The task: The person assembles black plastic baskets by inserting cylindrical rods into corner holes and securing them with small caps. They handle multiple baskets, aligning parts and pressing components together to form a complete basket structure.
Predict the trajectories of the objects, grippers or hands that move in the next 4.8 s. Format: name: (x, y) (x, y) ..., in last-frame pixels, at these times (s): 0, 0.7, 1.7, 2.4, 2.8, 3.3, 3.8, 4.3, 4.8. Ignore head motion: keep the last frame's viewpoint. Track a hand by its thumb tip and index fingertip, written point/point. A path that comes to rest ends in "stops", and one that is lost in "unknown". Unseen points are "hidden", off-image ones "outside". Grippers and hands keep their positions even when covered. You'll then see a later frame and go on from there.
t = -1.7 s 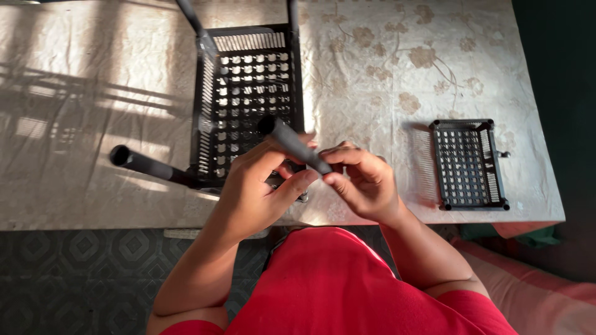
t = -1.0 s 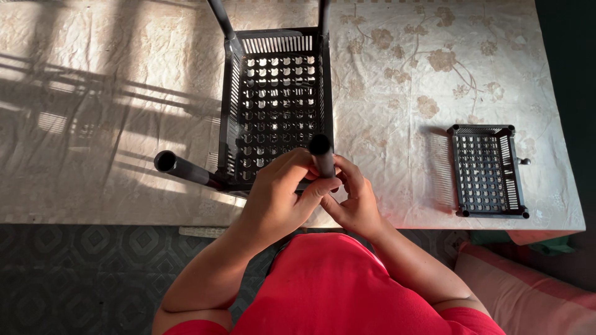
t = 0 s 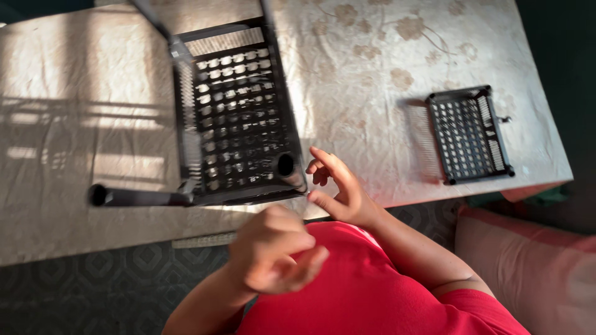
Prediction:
black plastic basket: (468, 135) (452, 130) (424, 99) (234, 168) outside outside (5, 19) outside outside
left hand: (329, 242)/(309, 233) (395, 196)/(395, 189) (389, 176)/(382, 144) outside outside (48, 145)/(37, 90) (25, 163)/(45, 113) outside outside
right hand: (310, 195)/(315, 150) (424, 172)/(430, 167) (448, 171)/(480, 156) (385, 258)/(376, 114) (138, 200)/(156, 103) (168, 140)/(205, 70) (187, 134)/(215, 80) (194, 117)/(224, 78) (216, 109)/(237, 75)

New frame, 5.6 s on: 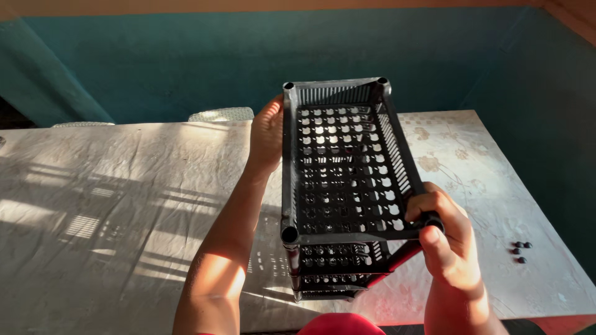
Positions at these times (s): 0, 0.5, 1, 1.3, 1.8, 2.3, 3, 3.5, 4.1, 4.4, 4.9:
black cylindrical rod: (405, 253) (405, 253) (405, 253) (405, 253) (405, 253) (405, 253) (405, 253) (396, 257) (388, 261) (398, 261) (392, 257)
black tiered basket rack: (335, 265) (335, 265) (335, 265) (335, 265) (335, 265) (335, 265) (335, 265) (335, 265) (323, 274) (334, 272) (326, 266)
black plastic basket: (346, 163) (343, 167) (342, 160) (346, 162) (346, 162) (346, 162) (346, 162) (346, 162) (325, 171) (335, 166) (330, 163)
left hand: (287, 109)/(297, 100) (288, 93)/(295, 87) (289, 89)/(300, 84) (314, 83)/(316, 64) (353, 95)/(363, 85) (346, 99)/(368, 92) (389, 249)/(408, 211) (405, 261)/(422, 227) (288, 260)/(251, 239) (292, 260)/(276, 241) (278, 260)/(276, 230)
right hand: (428, 234)/(412, 219) (427, 238)/(408, 219) (469, 217)/(421, 179) (387, 141)/(395, 119) (354, 127)/(359, 107) (356, 129)/(362, 108) (424, 257)/(396, 243) (389, 261)/(384, 243) (367, 276)/(366, 255) (369, 275)/(372, 256) (392, 275)/(396, 234)

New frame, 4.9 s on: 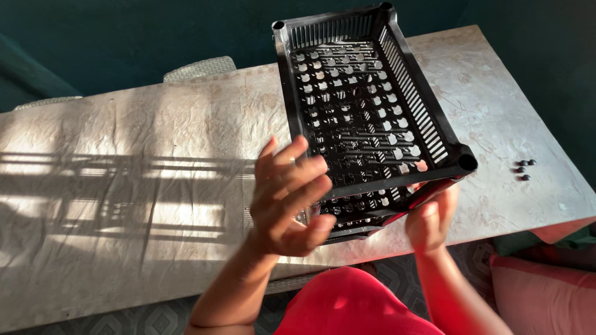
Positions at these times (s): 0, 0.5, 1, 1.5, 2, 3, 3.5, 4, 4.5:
black cylindrical rod: (428, 193) (428, 193) (428, 193) hidden hidden (539, 198) (509, 208) (503, 198) (503, 198)
black tiered basket rack: (359, 212) (359, 212) (359, 212) (359, 212) (335, 211) (435, 222) (444, 228) (453, 215) (453, 215)
black plastic basket: (359, 107) (359, 107) (359, 107) (359, 107) (340, 125) (424, 126) (374, 137) (368, 113) (368, 113)
small black cap: (524, 178) (524, 178) (524, 178) (524, 178) (524, 178) (524, 178) (524, 178) (477, 216) (550, 177)
left hand: (329, 207)/(325, 178) (337, 195)/(332, 176) (252, 30)/(274, 8) (265, 23)/(285, 23) (279, 152)/(279, 148) (362, 231)/(359, 238) (351, 244)/(350, 235) (395, 273)/(388, 270) (567, 287)/(588, 281)
right hand: (431, 208)/(428, 169) (439, 174)/(444, 149) (423, 18)/(403, 6) (389, 21)/(371, 18) (394, 129)/(389, 111) (470, 228)/(460, 210) (459, 221)/(454, 206) (482, 216)/(484, 208) (592, 190)/outside

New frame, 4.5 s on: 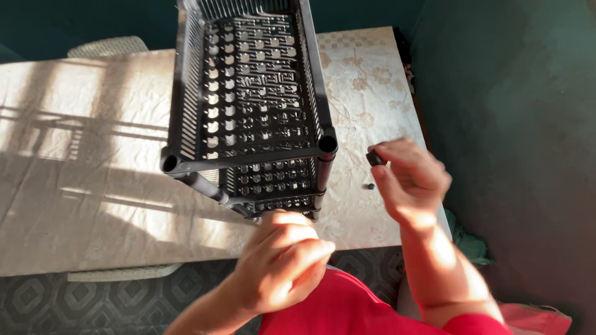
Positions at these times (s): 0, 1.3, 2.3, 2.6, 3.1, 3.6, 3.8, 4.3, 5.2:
black cylindrical rod: (323, 172) hidden hidden hidden (354, 173) (339, 159) (359, 158) stops
black tiered basket rack: (272, 186) (272, 186) (272, 186) (272, 186) (298, 196) (265, 164) (269, 160) (270, 166) (270, 166)
black plastic basket: (250, 86) (250, 86) (250, 86) (250, 86) (270, 113) (251, 87) (257, 80) (267, 86) (267, 86)
small black cap: (375, 158) (261, 124) (304, 135) (304, 135) (365, 140) (350, 23) (357, 20) (371, 23) (371, 23)
small black cap: (370, 186) (370, 186) (370, 186) (359, 171) (362, 148) (367, 113) (390, 126) (367, 121) (368, 144)
left hand: (324, 250)/(326, 243) (266, 157)/(256, 133) (279, 190)/(280, 190) (219, 207)/(188, 198) (274, 220)/(275, 216) (338, 187)/(334, 182) (343, 191)/(333, 171) (349, 161)/(342, 141) (362, 159)/(358, 143)
right hand: (375, 167)/(380, 153) (265, 141)/(259, 122) (361, 158)/(359, 144) (359, 182)/(355, 171) (337, 193)/(334, 190) (372, 125)/(373, 118) (390, 141)/(395, 127) (361, 127)/(371, 118) (385, 141)/(388, 121)

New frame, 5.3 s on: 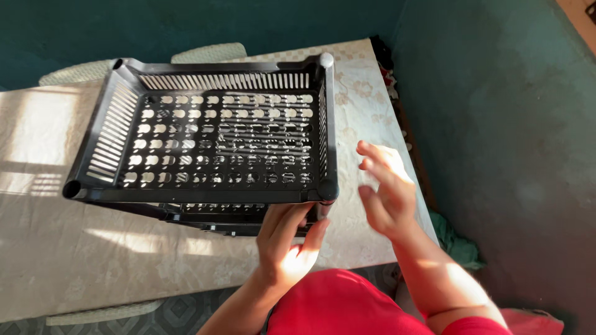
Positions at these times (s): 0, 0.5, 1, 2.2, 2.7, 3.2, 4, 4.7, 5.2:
black cylindrical rod: (323, 210) (323, 210) (323, 210) (339, 165) (312, 163) stops
black tiered basket rack: (228, 219) (228, 219) (228, 219) (249, 231) (221, 243) (152, 247) stops
black plastic basket: (214, 135) (214, 135) (214, 135) (236, 133) (237, 132) (196, 134) stops
small black cap: (326, 60) (326, 60) (326, 60) (283, 29) (271, 32) (227, 21) stops
small black cap: (328, 190) (328, 190) (328, 190) (366, 118) (359, 118) (323, 117) stops
small black cap: hidden (368, 200) (360, 201) (313, 211) (200, 277) (46, 293) outside outside (138, 233)
left hand: (321, 220)/(312, 208) (322, 246)/(314, 245) (307, 242)/(303, 245) (207, 256)/(192, 244) (201, 261)/(189, 243) (161, 258)/(85, 239) (152, 247)/(89, 228) (147, 242)/(76, 219) (190, 256)/(184, 224)
right hand: (359, 179)/(360, 162) (368, 205)/(365, 198) (358, 203)/(357, 195) (320, 211)/(317, 208) (214, 277)/(213, 278) (110, 267)/(70, 257) (96, 288)/(43, 277) (81, 270)/(57, 255) (77, 268)/(61, 252)

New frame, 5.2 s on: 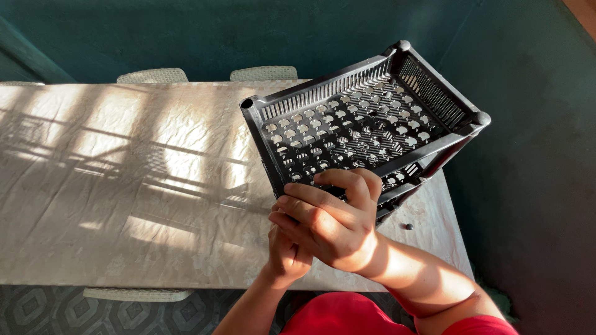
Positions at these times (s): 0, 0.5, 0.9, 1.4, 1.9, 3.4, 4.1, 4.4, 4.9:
black cylindrical rod: (445, 156) (445, 156) (443, 138) hidden hidden hidden hidden hidden hidden
black tiered basket rack: (396, 186) (370, 199) (382, 190) (333, 206) (333, 217) (301, 249) stops
black plastic basket: (356, 126) (362, 128) (347, 132) (315, 114) (312, 122) (336, 116) stops
small black cap: (404, 45) (413, 44) (391, 40) (258, 36) (255, 44) (262, 49) stops
small black cap: (482, 118) (492, 120) (473, 103) (355, 24) (354, 31) (360, 34) stops
small black cap: (294, 203) (299, 206) (305, 214) (399, 167) (398, 174) (433, 168) stops
small black cap: (408, 226) (408, 226) (408, 226) (398, 227) (392, 228) (332, 260) (266, 201) (266, 196) (275, 195)
left hand: (314, 235)/(310, 207) (255, 162)/(260, 144) (259, 167)/(262, 152) (288, 226)/(284, 217) (288, 235)/(281, 219) (304, 234)/(281, 211) (298, 206)/(279, 172) (295, 207)/(279, 173) (299, 214)/(282, 177)
right hand: (269, 218)/(280, 199) (299, 248)/(326, 223) (311, 253)/(316, 226) (369, 218)/(377, 191) (381, 238)/(385, 219) (332, 267)/(335, 248) (269, 208)/(275, 186) (275, 213)/(275, 189) (284, 215)/(278, 190)

